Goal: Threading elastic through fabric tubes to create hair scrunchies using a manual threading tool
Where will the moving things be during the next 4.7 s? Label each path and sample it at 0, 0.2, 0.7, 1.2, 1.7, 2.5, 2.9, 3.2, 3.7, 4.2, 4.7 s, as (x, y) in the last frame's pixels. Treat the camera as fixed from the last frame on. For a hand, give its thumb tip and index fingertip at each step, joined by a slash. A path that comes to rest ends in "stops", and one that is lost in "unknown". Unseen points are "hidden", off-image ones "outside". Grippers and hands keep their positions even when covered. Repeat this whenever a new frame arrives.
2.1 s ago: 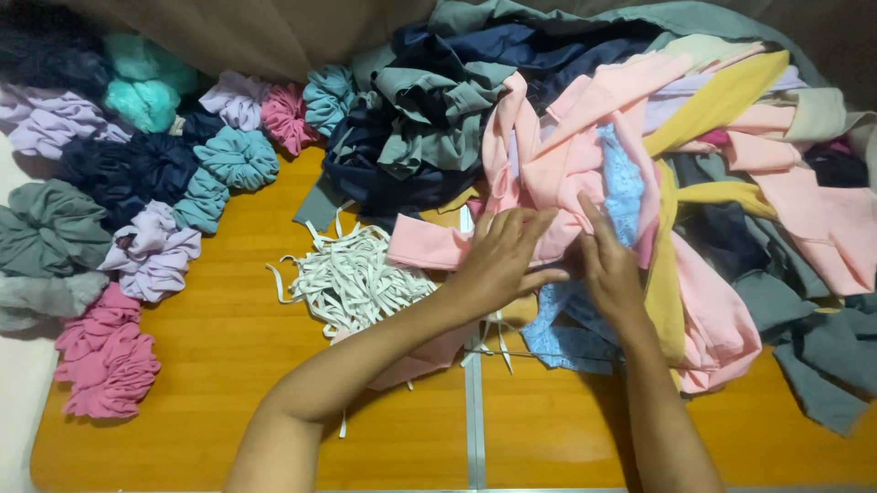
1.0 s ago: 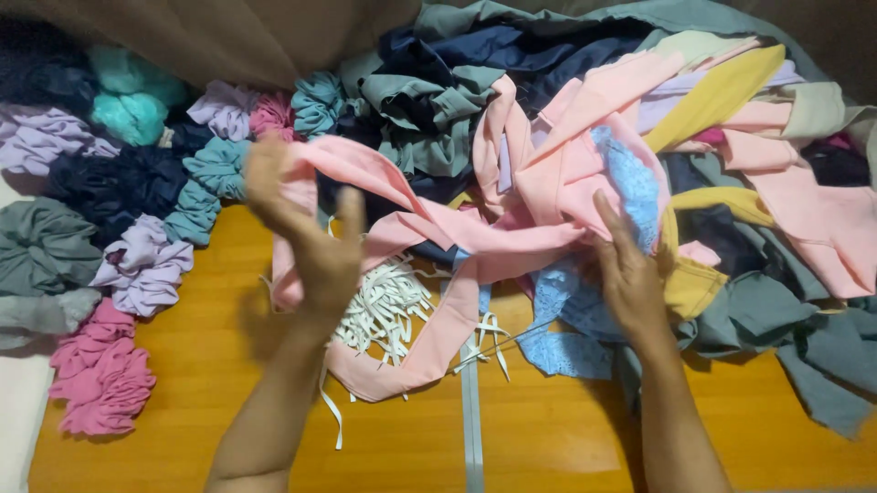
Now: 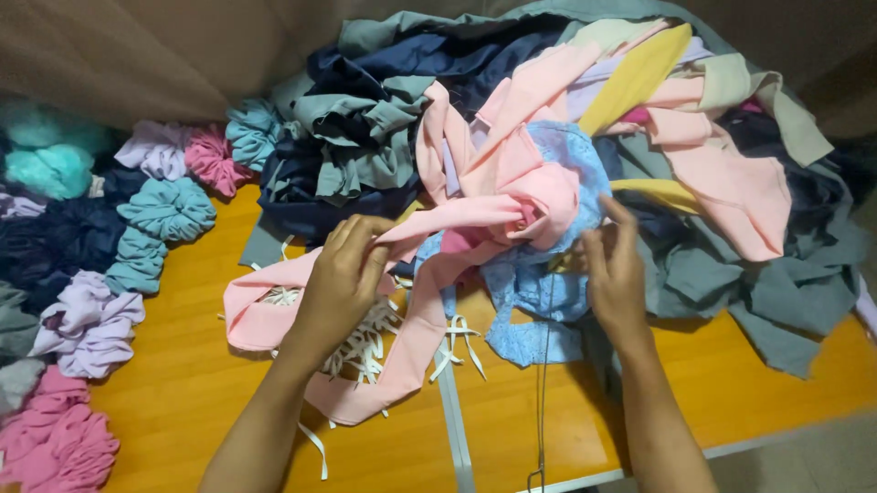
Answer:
pink fabric tube: (308, 277) (314, 275) (310, 276) (310, 276) (310, 276) (230, 239) (182, 264) (293, 256) (283, 263) (290, 259) (288, 257)
wire threading tool: (543, 377) (538, 391) (639, 371) (613, 347) (618, 312) (609, 132) (616, 139) (645, 336) (647, 165) (649, 81) (543, 145)
pink fabric tube: (418, 336) (418, 336) (418, 336) (418, 336) (418, 336) (418, 336) (418, 336) (418, 336) (425, 310) (562, 179) (518, 189)
light blue patterned fabric strip: (548, 267) (543, 263) (559, 264) (513, 253) (520, 256) (558, 259) (560, 268) (534, 279) (444, 318) stops
mustard yellow fabric strip: (637, 199) (605, 227) (652, 221) (558, 239) (558, 245) (550, 190) (524, 176) (510, 174) (491, 177) stops
left hand: (385, 247)/(397, 233) (445, 266)/(459, 217) (506, 220)/(517, 215) (438, 206)/(475, 189) (466, 206)/(490, 186) (107, 158)/(81, 154) (45, 171)/(61, 183) (225, 161)/(226, 151) (249, 196)/(254, 181) (388, 255)/(398, 235) (366, 241)/(379, 210)
right hand: (587, 234)/(599, 201) (542, 289)/(567, 289) (641, 277)/(640, 279) (581, 289)/(579, 269) (629, 335)/(622, 289) (617, 187)/(652, 180) (632, 192)/(657, 176) (567, 227)/(617, 168) (485, 255)/(493, 246) (664, 114)/(682, 100) (524, 239)/(516, 200)

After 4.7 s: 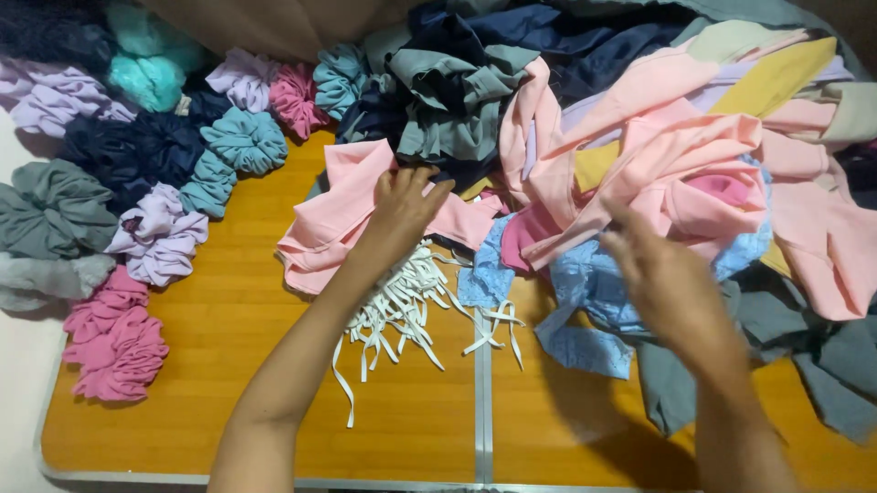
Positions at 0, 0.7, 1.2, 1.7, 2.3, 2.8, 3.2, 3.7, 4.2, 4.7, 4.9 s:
pink fabric tube: (349, 212) (360, 244) (367, 236) (381, 246) (381, 249) (419, 288) (414, 281) (391, 269) (372, 271) (367, 266) (366, 266)
wire threading tool: (670, 143) (473, 217) (561, 179) (669, 133) (519, 163) (504, 167) (505, 188) (468, 202) (507, 260) (542, 284) (545, 300)
left hand: (429, 212)/(449, 182) (455, 264)/(455, 255) (424, 276)/(420, 267) (410, 235)/(395, 243) (469, 315)/(477, 298) (416, 291)/(410, 298) (448, 307)/(454, 269) (454, 307)/(451, 299) (453, 316)/(442, 297) (432, 301)/(433, 288) (435, 310)/(422, 300)
right hand: (609, 239)/(605, 198) (482, 272)/(470, 243) (556, 257)/(539, 234) (749, 336)/(705, 275) (504, 312)/(496, 290) (566, 297)/(563, 312) (579, 278)/(574, 306) (565, 291)/(559, 310) (618, 316)/(598, 286) (686, 353)/(661, 347) (693, 361)/(669, 353)

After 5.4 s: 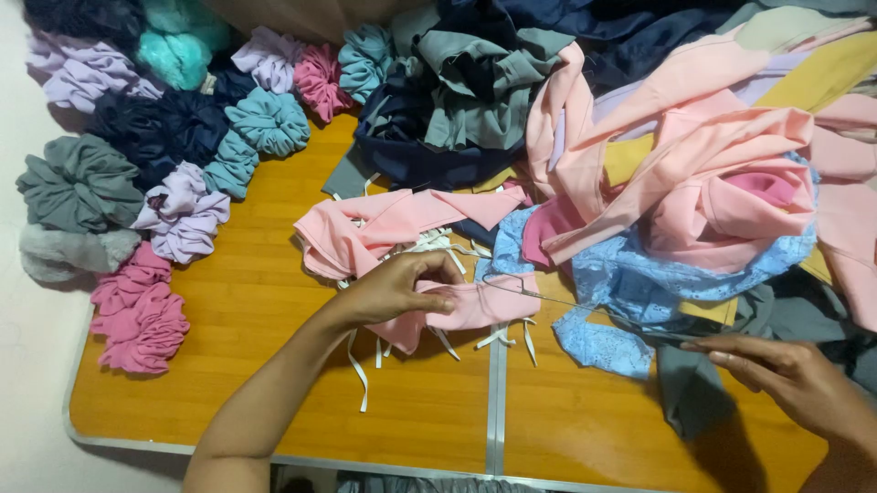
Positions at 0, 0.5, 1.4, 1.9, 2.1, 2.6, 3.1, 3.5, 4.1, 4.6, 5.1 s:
wire threading tool: (575, 307) (582, 310) (581, 309) (580, 311) (581, 311) (581, 313) (581, 314) (602, 336) (643, 366) stops
left hand: (455, 308)/(459, 289) (461, 296)/(451, 289) (462, 296)/(461, 288) (465, 299)/(451, 294) (464, 293)/(452, 289) (469, 298)/(445, 297) (476, 295)/(474, 293) (510, 318)/(505, 313) (517, 312)/(493, 293) (512, 315)/(495, 306) (502, 312)/(500, 303)
right hand: (715, 360)/(687, 353) (704, 356)/(674, 353) (702, 352)/(675, 346) (701, 354)/(673, 347) (701, 353)/(674, 347) (706, 355)/(675, 347) (704, 355)/(674, 345) (562, 331)/(541, 298) (526, 330)/(503, 301) (531, 325)/(509, 303) (535, 328)/(512, 307)

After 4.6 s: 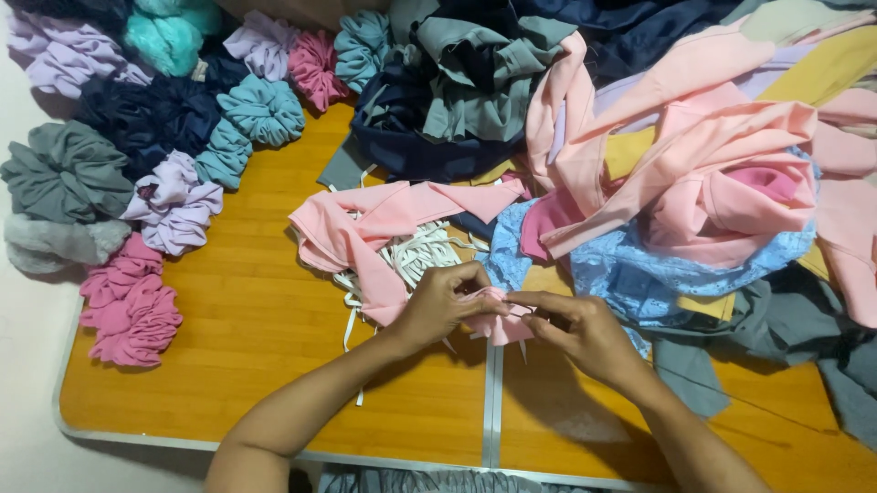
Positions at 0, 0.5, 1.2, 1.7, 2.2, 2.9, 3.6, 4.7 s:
pink fabric tube: (367, 253) (366, 255) (366, 255) (367, 255) (366, 255) (368, 256) (420, 257) (416, 213)
wire threading tool: (644, 359) (643, 353) (652, 358) (651, 361) (651, 361) (653, 361) (690, 358) (669, 368)
left hand: (511, 309)/(493, 299) (500, 306)/(499, 297) (506, 323)/(494, 307) (514, 330)/(496, 294) (512, 331)/(505, 307) (527, 322)/(493, 276) (400, 241)/(411, 241) (521, 325)/(510, 295)
right hand: (529, 319)/(508, 296) (533, 322)/(511, 300) (541, 335)/(513, 306) (540, 335)/(508, 309) (541, 332)/(516, 311) (536, 327)/(510, 300) (559, 335)/(536, 321) (541, 328)/(521, 298)

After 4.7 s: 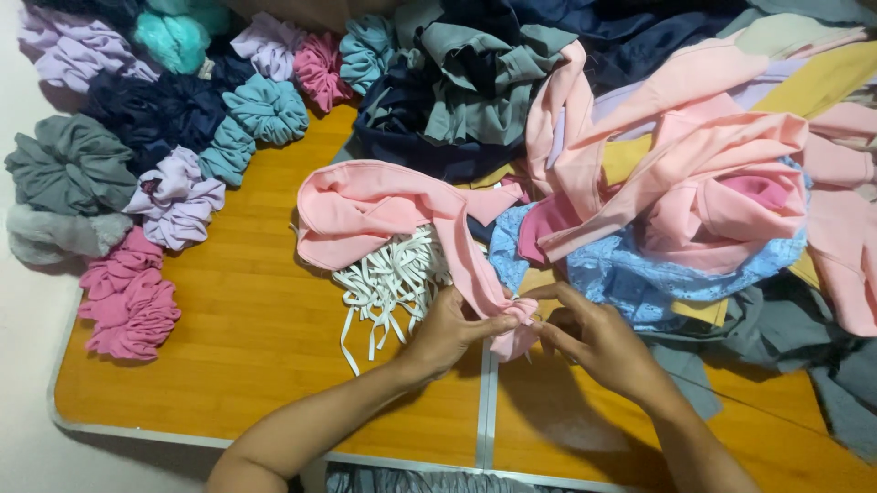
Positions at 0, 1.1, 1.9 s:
wire threading tool: (665, 370) (687, 374) (681, 374)
left hand: (520, 326)/(509, 295) (524, 321)/(513, 318) (524, 314)/(518, 313)
right hand: (539, 329)/(520, 299) (555, 340)/(546, 327) (548, 336)/(545, 322)

